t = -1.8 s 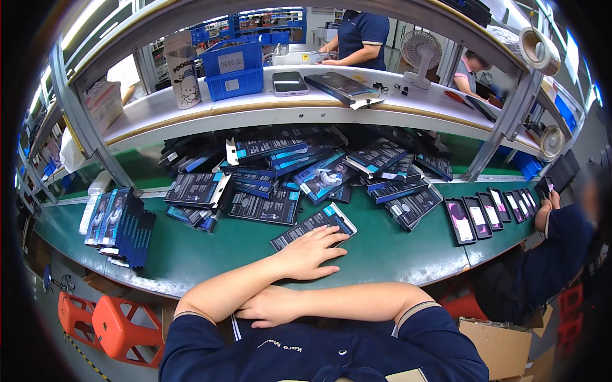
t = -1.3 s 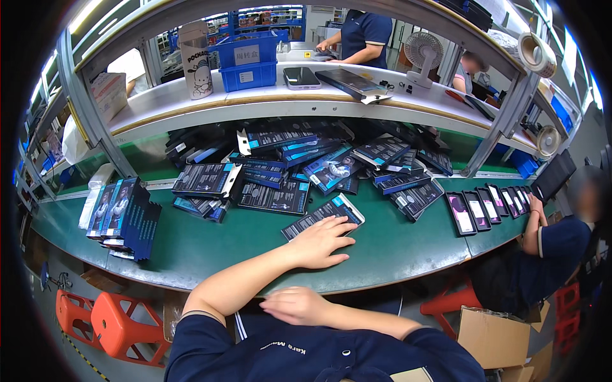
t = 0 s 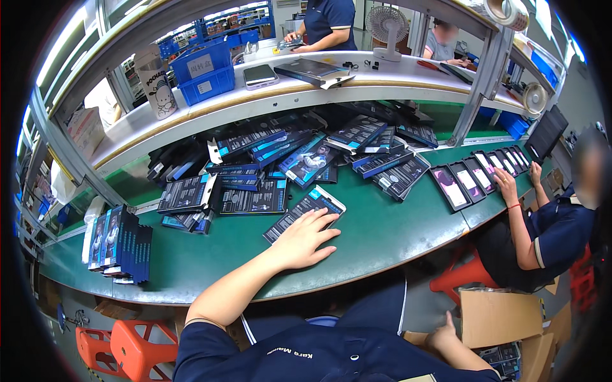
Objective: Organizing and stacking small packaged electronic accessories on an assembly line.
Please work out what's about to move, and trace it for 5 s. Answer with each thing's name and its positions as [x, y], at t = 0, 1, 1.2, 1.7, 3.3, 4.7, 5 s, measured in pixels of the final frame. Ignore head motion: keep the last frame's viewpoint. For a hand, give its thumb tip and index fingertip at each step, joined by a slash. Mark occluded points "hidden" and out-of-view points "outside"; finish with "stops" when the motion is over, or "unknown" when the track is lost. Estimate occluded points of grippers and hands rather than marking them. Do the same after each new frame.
right hand: [429, 342]/[431, 334] [506, 278]/[502, 276] [447, 328]/[446, 323] [411, 320]/[416, 308] [389, 329]/[393, 314] unknown

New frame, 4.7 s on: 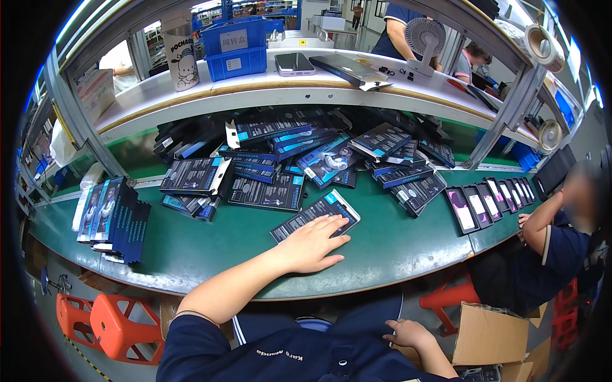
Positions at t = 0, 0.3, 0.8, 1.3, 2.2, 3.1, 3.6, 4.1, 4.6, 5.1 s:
black and blue retail box: [315, 217] [315, 217] [315, 217] [315, 217] [315, 217] [315, 217] [318, 231] [317, 246] [329, 249] [332, 246]
black tray with bagged accessory: [461, 210] [461, 210] [461, 210] [461, 210] [461, 210] [461, 210] [461, 210] [453, 227] [414, 244] [418, 225]

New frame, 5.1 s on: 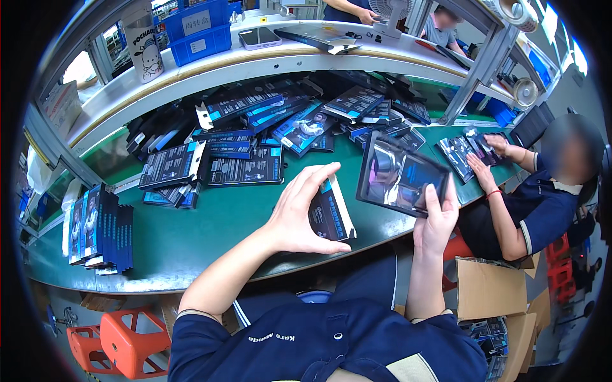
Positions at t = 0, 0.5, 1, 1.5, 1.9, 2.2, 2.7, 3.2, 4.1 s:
black and blue retail box: [320, 210] [298, 211] [326, 208] [332, 209] [336, 212] [340, 214] [311, 228] [213, 245] [250, 247]
black and blue retail box: [354, 103] [354, 103] [354, 103] [354, 103] [354, 103] [354, 103] [354, 103] [354, 103] [326, 214]
black tray with bagged accessory: [404, 178] [377, 194] [363, 191] hidden hidden hidden hidden hidden hidden
black tray with bagged accessory: [455, 159] [455, 159] [455, 159] [455, 159] [455, 159] [455, 159] [455, 159] [455, 159] [448, 182]
left hand: [342, 245]/[338, 167] [335, 241]/[340, 170] [353, 230]/[329, 157] [337, 195]/[308, 177] [311, 180]/[299, 177] [315, 197]/[296, 195] [328, 265]/[300, 193] [252, 235]/[223, 210] [352, 229]/[336, 194]
right hand: [426, 186]/[439, 165] [396, 183]/[406, 139] [355, 205]/[363, 169] [350, 184]/[351, 176] [342, 188]/[354, 177] [351, 188]/[354, 182] [309, 182]/[312, 164] [349, 146]/[348, 134] [459, 182]/[475, 190]

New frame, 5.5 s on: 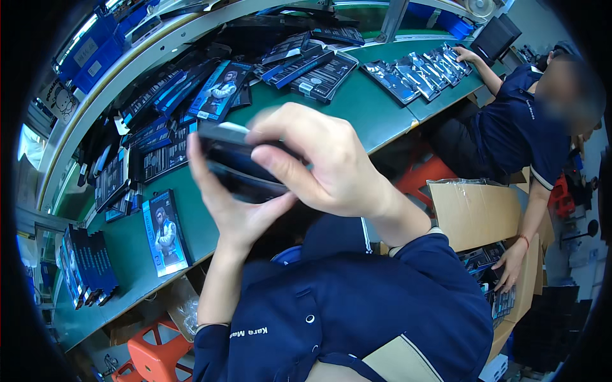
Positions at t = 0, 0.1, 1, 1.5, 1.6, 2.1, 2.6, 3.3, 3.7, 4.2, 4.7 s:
black and blue retail box: [244, 167] [224, 168] [221, 201] [151, 240] stops
black and blue retail box: [286, 49] [286, 49] [286, 49] [267, 86] [282, 112] [290, 182] [279, 157] [238, 173] [221, 173] [232, 177] [148, 213]
black and blue retail box: [220, 91] [220, 91] [220, 91] [220, 91] [220, 91] [220, 91] [220, 91] [220, 91] [220, 91] [220, 91] [209, 102]
black tray with bagged accessory: [389, 82] [389, 82] [389, 82] [389, 82] [389, 82] [397, 120] [336, 132] [204, 155] hidden hidden hidden
left hand: [293, 190]/[188, 136] [282, 184]/[182, 152] [263, 253]/[225, 181] [209, 221]/[167, 182] [260, 226]/[244, 173] [312, 218]/[317, 169] [304, 189]/[265, 114] [300, 183]/[209, 112] [242, 176]/[200, 162] [233, 179]/[208, 182] [183, 234]/[136, 205]
right hand: [260, 165]/[254, 136] [245, 178]/[244, 163] [217, 151]/[213, 137] [308, 93]/[300, 95] [340, 92]/[334, 93] [409, 120]/[420, 124] [361, 117]/[364, 100] [262, 159]/[240, 118] [251, 152]/[255, 114] [245, 186]/[266, 159] [202, 131]/[204, 88]

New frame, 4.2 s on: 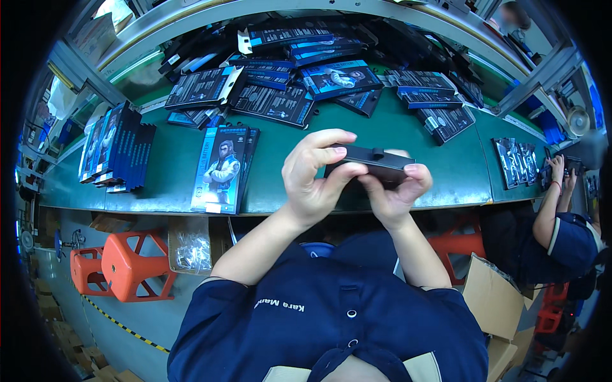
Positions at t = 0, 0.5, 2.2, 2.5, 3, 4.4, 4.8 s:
black and blue retail box: [371, 167] [234, 146] [229, 165] stops
black and blue retail box: [361, 101] hidden [361, 181] [344, 188] [348, 173] [336, 182] [219, 161]
black and blue retail box: [340, 79] [344, 78] [343, 95] [343, 95] [343, 95] [343, 95] [368, 118]
black tray with bagged accessory: [504, 162] [504, 162] [432, 152] [438, 174] [417, 156] hidden hidden
left hand: [361, 166]/[342, 155] [256, 180]/[226, 125] [373, 220]/[373, 123] [369, 220]/[382, 118] [394, 205]/[338, 101] [350, 229]/[337, 144] [239, 170]/[215, 138]
right hand: [360, 177]/[399, 169] [320, 99]/[344, 63] [453, 159]/[469, 134] [461, 160]/[484, 111] [430, 141]/[444, 101] [374, 128]/[370, 111] [346, 163]/[360, 133]

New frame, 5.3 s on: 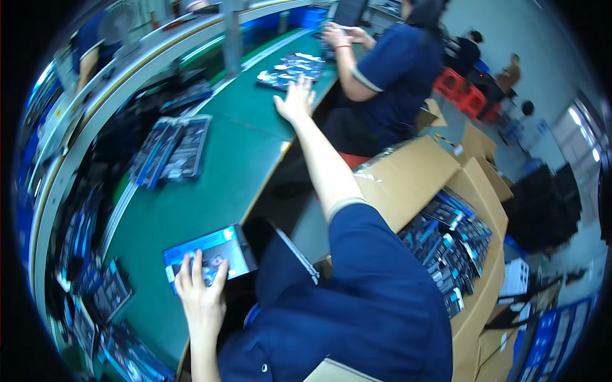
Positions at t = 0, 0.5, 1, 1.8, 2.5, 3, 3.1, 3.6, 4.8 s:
black and blue retail box: [208, 258] [187, 272] [154, 283] [155, 313] [130, 307] [127, 310] [128, 312] [140, 315] [128, 368]
black and blue retail box: [107, 291] [107, 291] [107, 291] [107, 291] [107, 291] [107, 291] [107, 291] [107, 291] [143, 277]
black tray with bagged accessory: [280, 78] [286, 124] [190, 210] [147, 254] [89, 341] hidden hidden hidden hidden
left hand: [217, 285]/[222, 263] [192, 287]/[173, 264] [183, 292]/[122, 263] [202, 315]/[124, 291] [189, 283]/[104, 294] [122, 290]/[110, 294] [123, 288]/[114, 294] [186, 331]/[120, 319] [174, 282]/[161, 266]
right hand: [281, 96]/[295, 83] [292, 128]/[317, 122] [201, 202]/[196, 171] [194, 206]/[191, 162] [146, 290]/[128, 278] [143, 281]/[135, 263] [139, 273]/[139, 256] [125, 285]/[109, 272] [297, 79]/[308, 74]

